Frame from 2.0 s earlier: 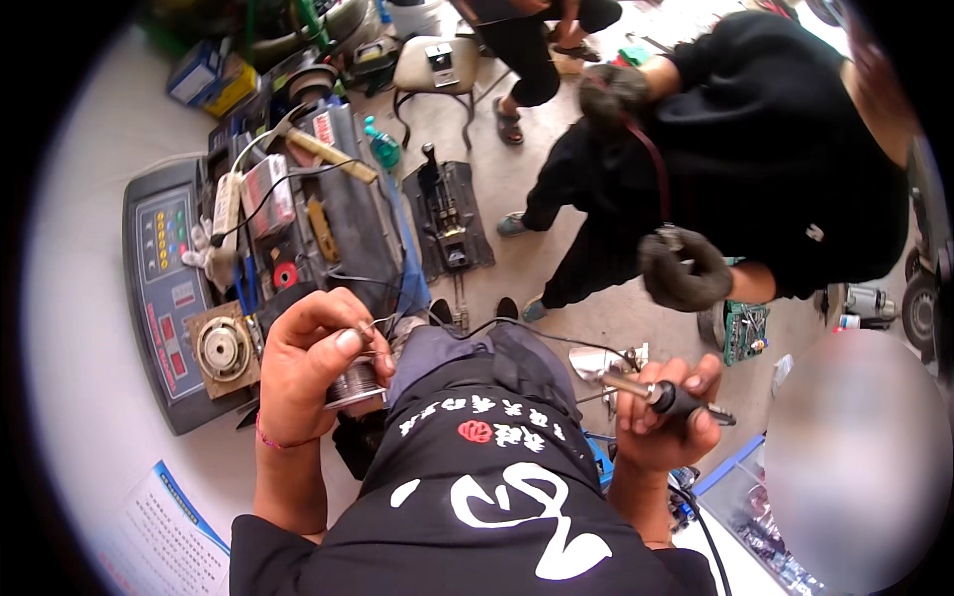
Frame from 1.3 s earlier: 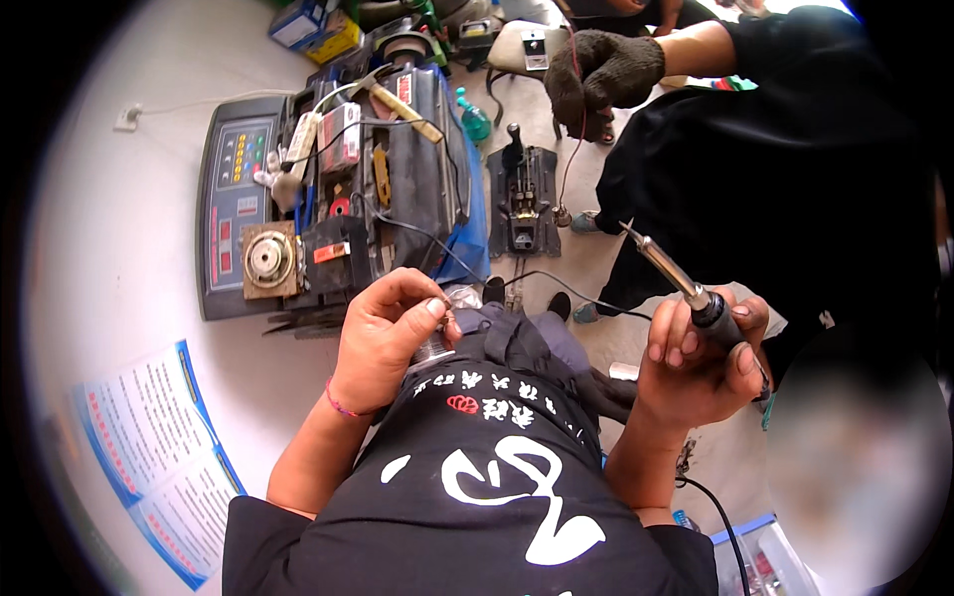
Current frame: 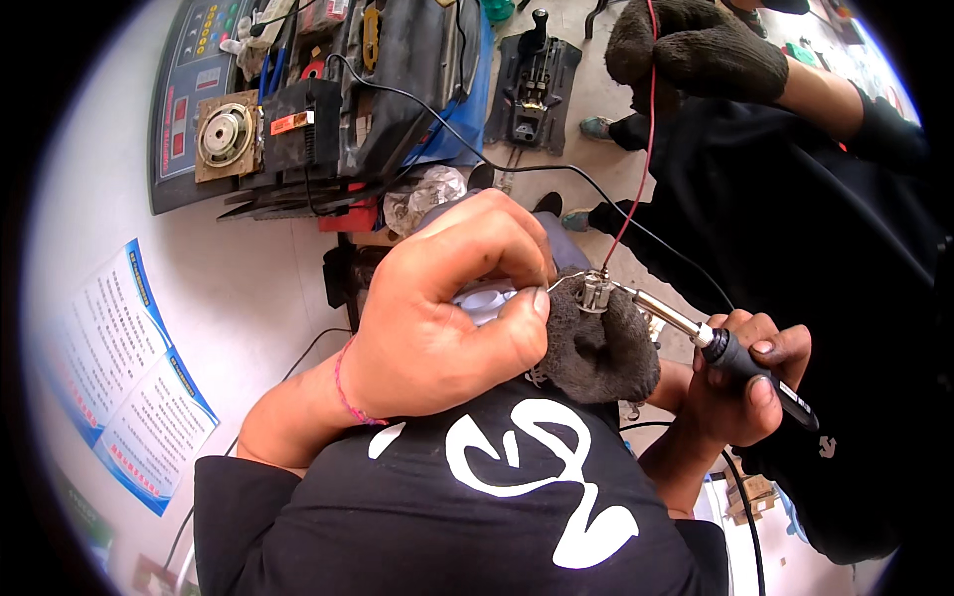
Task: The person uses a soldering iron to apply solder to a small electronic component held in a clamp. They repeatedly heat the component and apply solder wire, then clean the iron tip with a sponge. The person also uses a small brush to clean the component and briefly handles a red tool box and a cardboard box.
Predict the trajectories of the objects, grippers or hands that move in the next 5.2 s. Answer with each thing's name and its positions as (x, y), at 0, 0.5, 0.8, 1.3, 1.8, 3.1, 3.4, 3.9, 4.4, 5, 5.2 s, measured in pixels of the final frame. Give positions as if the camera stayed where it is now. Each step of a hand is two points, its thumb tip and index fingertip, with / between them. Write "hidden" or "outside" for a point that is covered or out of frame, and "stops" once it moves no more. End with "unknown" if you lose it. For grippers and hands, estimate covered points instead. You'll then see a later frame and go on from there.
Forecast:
black-handled soldering iron: (720, 347) (723, 360) (706, 357) (703, 370) (692, 382) (704, 361) (703, 357) (704, 359) (693, 356) (697, 367) (699, 370)
spool of solder wire: (484, 298) (510, 286) (509, 284) (514, 275) (510, 276) (501, 278) (505, 279) (506, 281) (507, 285) (509, 291) (510, 292)
left hand: (527, 304)/(525, 296) (550, 294)/(552, 285) (551, 296)/(550, 285) (548, 286)/(552, 276) (543, 282)/(548, 273) (540, 294)/(539, 280) (542, 296)/(541, 282) (541, 301)/(539, 283) (531, 299)/(538, 287) (532, 304)/(538, 294) (533, 306)/(540, 295)
right hand: (764, 387)/(763, 347) (763, 408)/(769, 365) (740, 410)/(757, 370) (722, 425)/(753, 391) (684, 434)/(712, 414) (723, 406)/(748, 372) (731, 403)/(747, 361) (730, 404)/(751, 363) (736, 400)/(743, 351) (724, 414)/(744, 371) (723, 420)/(743, 376)

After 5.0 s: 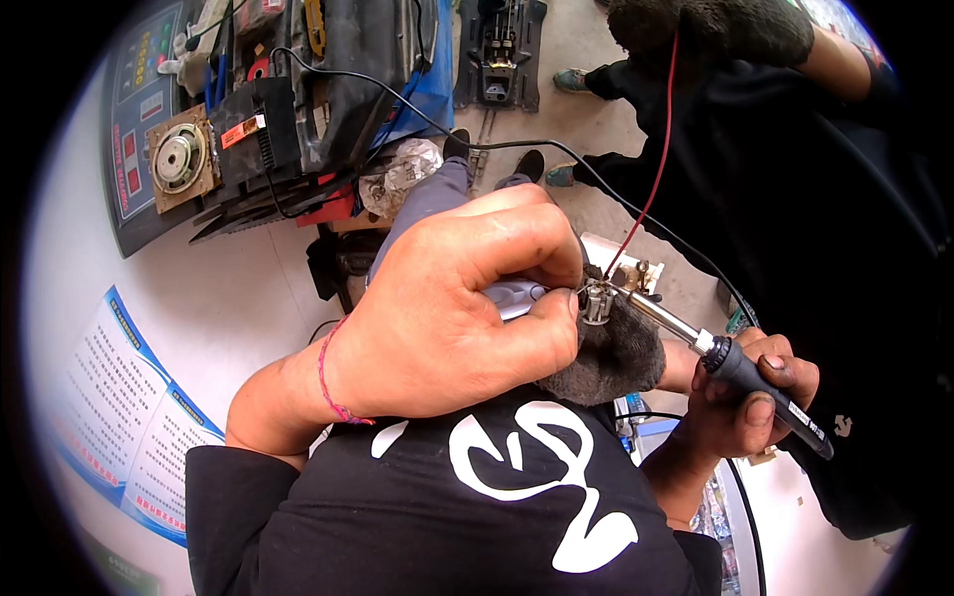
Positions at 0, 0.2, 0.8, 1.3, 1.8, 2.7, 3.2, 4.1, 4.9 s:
black-handled soldering iron: (723, 358) (725, 360) (728, 367) (719, 362) (719, 368) (690, 406) (694, 401) stops
spool of solder wire: (513, 298) (515, 299) (520, 301) (520, 299) (524, 296) (538, 299) (544, 297) (549, 300) (556, 297)
left hand: (542, 310)/(548, 299) (542, 311)/(550, 300) (546, 311)/(557, 299) (551, 312)/(562, 298) (557, 310)/(567, 296) (570, 312)/(578, 299) (576, 310)/(583, 296) (585, 312)/(592, 296) (591, 307)/(598, 294)
right hand: (754, 412)/(770, 358) (753, 417)/(769, 363) (763, 420)/(770, 362) (747, 418)/(766, 365) (743, 427)/(764, 378) (669, 458)/(721, 439) (674, 438)/(724, 437) (679, 439)/(725, 436) (681, 434)/(730, 434)

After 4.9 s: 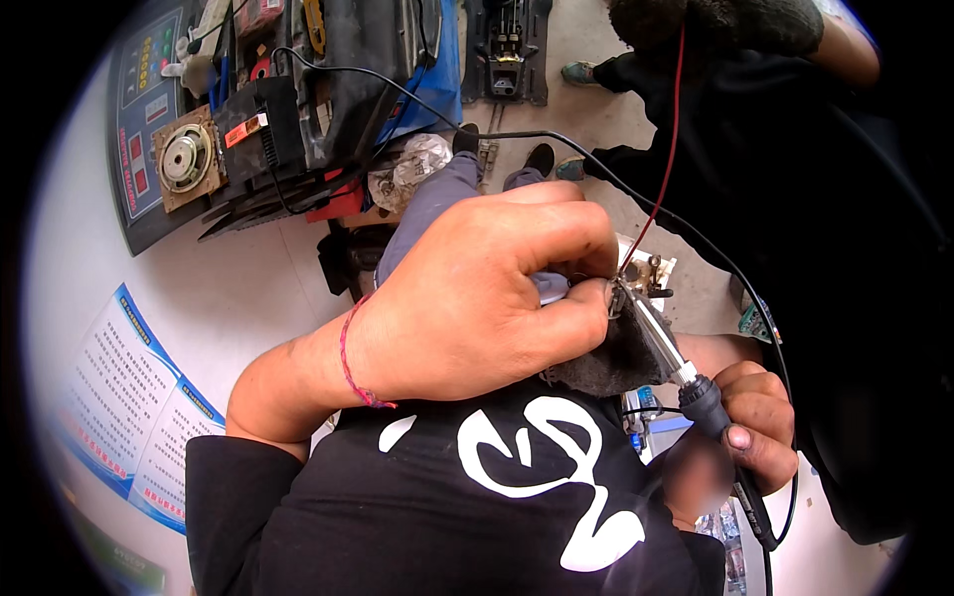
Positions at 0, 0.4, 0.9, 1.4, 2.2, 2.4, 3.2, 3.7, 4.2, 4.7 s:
black-handled soldering iron: (701, 398) (702, 400) (700, 393) (702, 401) (696, 401) (696, 400) (685, 443) (821, 424) (803, 386) (811, 376)
spool of solder wire: (547, 288) (550, 291) (555, 291) (559, 296) (568, 295) (558, 300) (516, 465) (454, 353) (513, 259) (508, 269)
left hand: (584, 297)/(591, 283) (587, 303)/(595, 289) (586, 296)/(595, 284) (593, 304)/(601, 292) (599, 302)/(604, 285) (592, 305)/(595, 287) (566, 478)/(592, 463) (502, 310)/(489, 287) (604, 282)/(597, 236) (648, 259)/(630, 236)
right hand: (682, 433)/(733, 435) (683, 439)/(732, 437) (684, 437)/(730, 427) (697, 436)/(733, 434) (676, 441)/(727, 434) (675, 443)/(727, 434) (609, 505)/(649, 529) (780, 513)/(823, 479) (793, 462)/(819, 419) (797, 452)/(826, 406)

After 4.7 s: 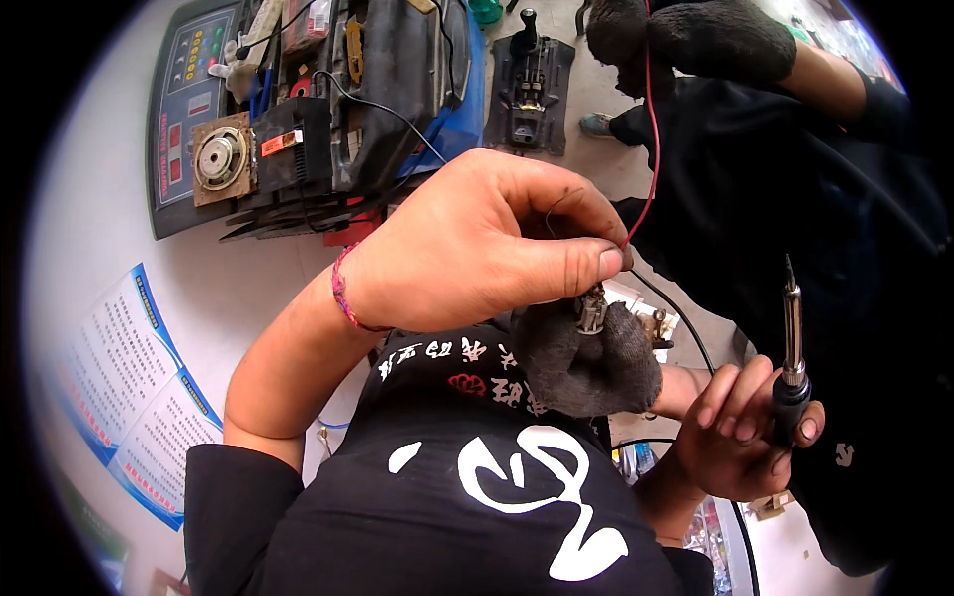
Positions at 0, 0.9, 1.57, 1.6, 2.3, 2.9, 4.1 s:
black-handled soldering iron: (792, 393) (768, 386) (776, 383) (777, 383) (794, 385) (807, 384) (734, 341)
spool of solder wire: (496, 274) (473, 281) (497, 261) (498, 259) (524, 242) (404, 386) (473, 351)
small bulb with red wire: (592, 310) (561, 306) (600, 265) (597, 265) (628, 234) (605, 253) (605, 253)
left hand: (618, 271)/(608, 256) (543, 234)/(567, 239) (573, 190)/(585, 189) (577, 186)/(588, 187) (624, 155)/(623, 164) (438, 323)/(479, 300) (483, 298)/(522, 284)
right hand: (780, 471)/(809, 422) (761, 466)/(784, 416) (774, 470)/(792, 426) (775, 470)/(794, 426) (794, 468)/(814, 426) (793, 480)/(820, 435) (773, 395)/(758, 355)

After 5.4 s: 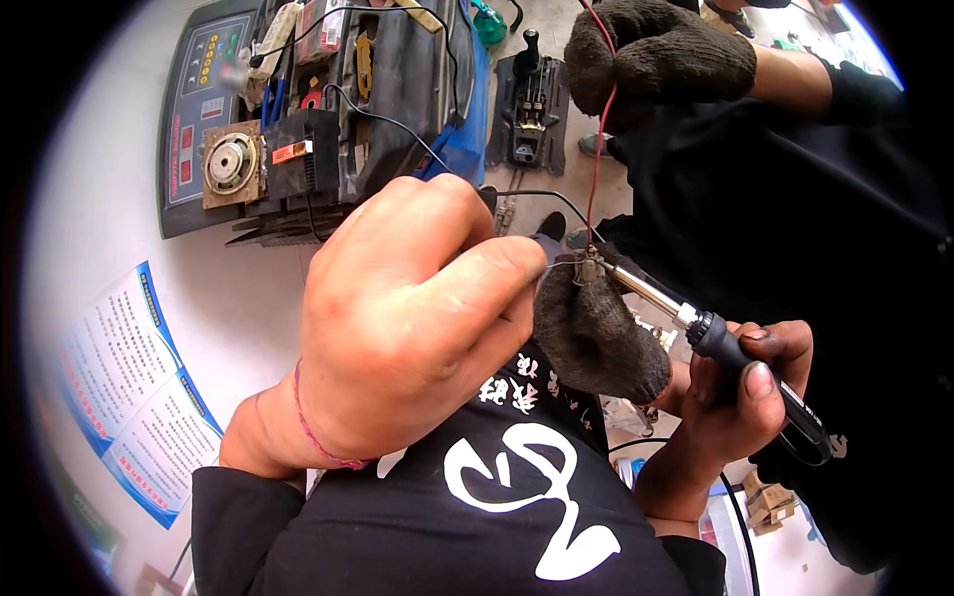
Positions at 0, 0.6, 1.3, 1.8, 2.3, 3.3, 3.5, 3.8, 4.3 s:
black-handled soldering iron: (708, 332) (721, 310) (720, 300) (724, 300) (730, 305) (728, 305) (728, 304) stops
left hand: (491, 272)/(522, 251) (494, 253)/(519, 236) (503, 243)/(530, 224) (511, 247)/(540, 228) stops
right hand: (755, 372)/(748, 341) (780, 338)/(770, 312) (791, 303)/(774, 296) (795, 305)/(778, 294) (796, 318)/(780, 306) (793, 323)/(773, 308) (796, 316)/(780, 297) (790, 317)/(772, 307) (787, 317)/(770, 305)

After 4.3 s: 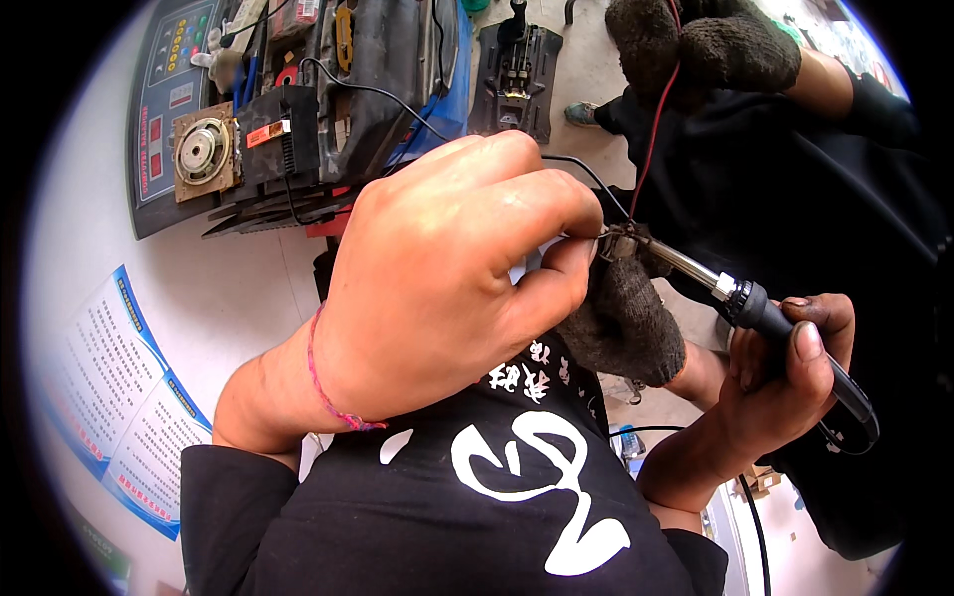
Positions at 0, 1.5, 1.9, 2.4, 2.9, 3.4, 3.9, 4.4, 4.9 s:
spool of solder wire: (523, 270) (540, 258) hidden hidden hidden hidden hidden hidden hidden
left hand: (539, 240)/(568, 218) (555, 229)/(577, 213) (570, 222)/(589, 208) (581, 222)/(600, 210) (584, 233)/(611, 218) (588, 232)/(612, 217) (609, 222)/(623, 209) stops
right hand: (812, 328)/(790, 309) (811, 319)/(791, 300) (808, 316)/(790, 297) (807, 305)/(788, 291) (813, 323)/(794, 298) (811, 321)/(791, 296) (811, 321)/(797, 300) (811, 321)/(793, 298) (817, 329)/(804, 302)

